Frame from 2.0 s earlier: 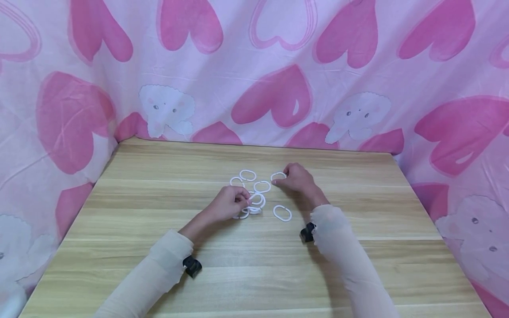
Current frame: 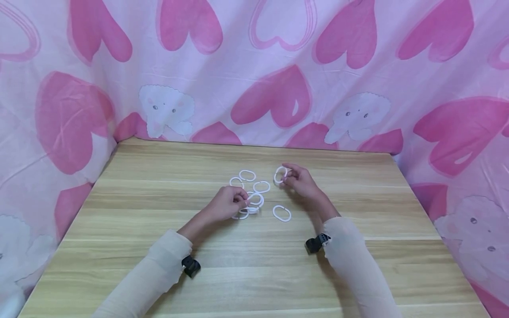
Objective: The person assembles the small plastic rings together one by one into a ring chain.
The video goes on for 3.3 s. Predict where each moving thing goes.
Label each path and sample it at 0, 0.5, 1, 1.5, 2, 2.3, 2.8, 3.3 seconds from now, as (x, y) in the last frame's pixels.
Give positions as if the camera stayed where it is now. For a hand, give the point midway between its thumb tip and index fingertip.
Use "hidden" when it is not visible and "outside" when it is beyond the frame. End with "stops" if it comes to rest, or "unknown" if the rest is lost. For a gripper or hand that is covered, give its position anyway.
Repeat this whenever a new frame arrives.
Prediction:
white plastic ring: (281, 175) (275, 179) (271, 190) (268, 200) (267, 203) (266, 203) (270, 197) (273, 198)
right hand: (285, 172) (281, 177) (275, 188) (272, 197) (271, 201) (270, 201) (274, 198) (277, 202)

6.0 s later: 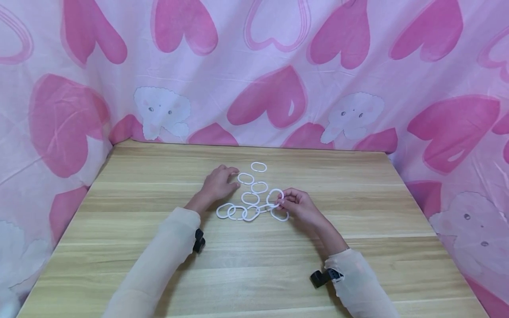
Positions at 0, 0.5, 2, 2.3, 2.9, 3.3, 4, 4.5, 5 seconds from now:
white plastic ring: (246, 178) (245, 178) (239, 183) (239, 183) (243, 187) (242, 189) (242, 190) (245, 183) (246, 180)

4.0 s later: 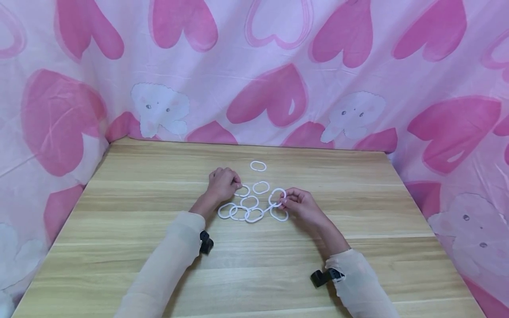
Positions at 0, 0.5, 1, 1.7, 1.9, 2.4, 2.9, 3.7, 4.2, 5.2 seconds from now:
white plastic ring: (278, 197) (277, 197) (275, 196) (275, 195) (275, 195) (275, 195) (276, 194) (274, 197) (273, 195) (266, 203)
white plastic ring: (241, 190) (244, 183) (246, 180) (256, 181) (260, 183) (264, 187) (265, 187) (268, 189) (274, 184) (275, 181)
left hand: (241, 186) (241, 179) (242, 176) (250, 182) (255, 184) (260, 187) (259, 188) (263, 189) (268, 185) (270, 182)

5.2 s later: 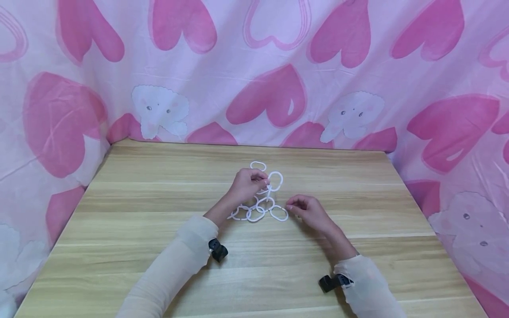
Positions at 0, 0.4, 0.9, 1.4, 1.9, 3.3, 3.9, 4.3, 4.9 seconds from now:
white plastic ring: (266, 203) (265, 203) (266, 202) (265, 203) (266, 202) (266, 202) (267, 203) (269, 206) (278, 201)
white plastic ring: (274, 181) (275, 180) (275, 179) (275, 179) (275, 178) (275, 181) (278, 183) (282, 188) (285, 194)
white plastic ring: (278, 213) (278, 213) (278, 212) (279, 212) (284, 213) (291, 194) (289, 192) (288, 188) (293, 183)
right hand: (288, 208) (284, 215) (282, 217) (282, 217) (290, 221) (295, 186) (293, 184) (295, 180) (302, 178)

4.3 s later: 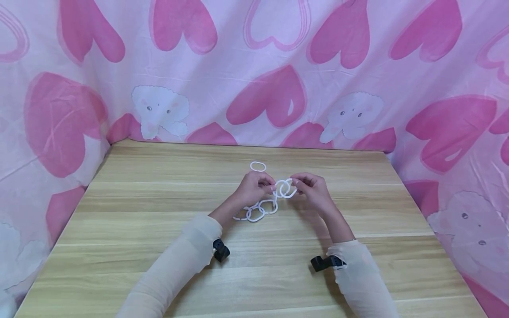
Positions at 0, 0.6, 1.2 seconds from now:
white plastic ring: (269, 206) (278, 200) (279, 200)
left hand: (276, 189) (274, 191) (249, 199)

